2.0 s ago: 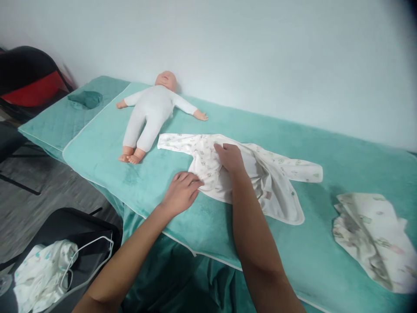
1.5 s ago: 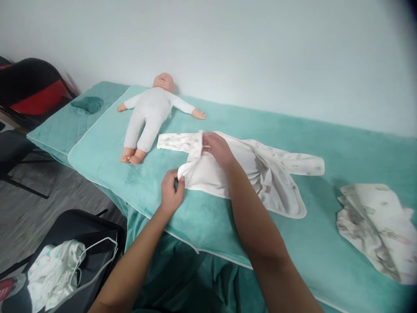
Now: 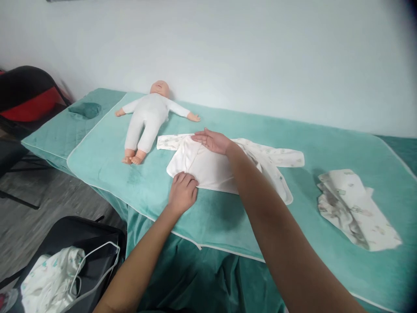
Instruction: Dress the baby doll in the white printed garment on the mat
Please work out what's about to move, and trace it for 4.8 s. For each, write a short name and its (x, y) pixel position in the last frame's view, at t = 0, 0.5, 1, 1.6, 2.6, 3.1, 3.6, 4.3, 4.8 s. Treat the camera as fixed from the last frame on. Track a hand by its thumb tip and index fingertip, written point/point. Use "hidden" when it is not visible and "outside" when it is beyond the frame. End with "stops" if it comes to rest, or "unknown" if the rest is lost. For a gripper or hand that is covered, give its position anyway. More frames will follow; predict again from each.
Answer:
right hand: (203, 128)/(194, 135) (207, 125)/(195, 132) (209, 128)/(204, 127) (198, 176)/(196, 163) (258, 201)/(250, 199) (211, 156)/(214, 146) (214, 150)/(217, 140) (196, 171)/(199, 158) (192, 180)/(193, 165)

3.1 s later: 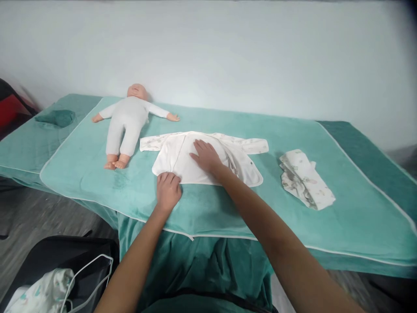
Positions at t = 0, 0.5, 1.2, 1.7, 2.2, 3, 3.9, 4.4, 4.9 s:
baby doll in white bodysuit: (129, 116) (129, 116) (129, 116) (129, 116) (129, 116) (132, 119) (191, 134) (210, 147) (208, 156)
left hand: (175, 182)/(180, 184) (175, 183)/(181, 184) (175, 183)/(180, 187) (175, 182)/(179, 186) (164, 180)/(171, 179) (120, 123)/(128, 127) (180, 145)/(180, 130) (198, 162)/(197, 148) (192, 162)/(193, 157)
right hand: (193, 153)/(195, 143) (195, 147)/(197, 138) (181, 168)/(183, 156) (178, 178)/(177, 163) (172, 193)/(169, 180) (138, 99)/(146, 106) (190, 97)/(192, 110) (217, 119)/(218, 127) (174, 144)/(176, 142)

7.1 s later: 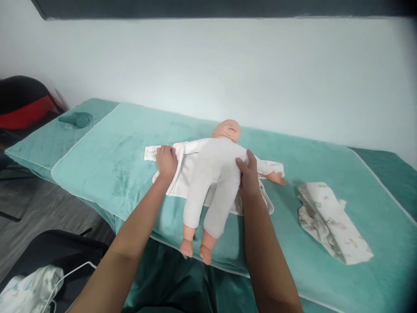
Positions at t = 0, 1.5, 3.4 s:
baby doll in white bodysuit: (218, 165) (205, 169) (195, 162)
white printed baby top: (212, 177) (219, 179) (225, 176)
left hand: (173, 150)/(175, 151) (203, 198)/(202, 199) (228, 153)/(233, 146)
right hand: (237, 158)/(247, 150) (219, 164)/(226, 150) unknown

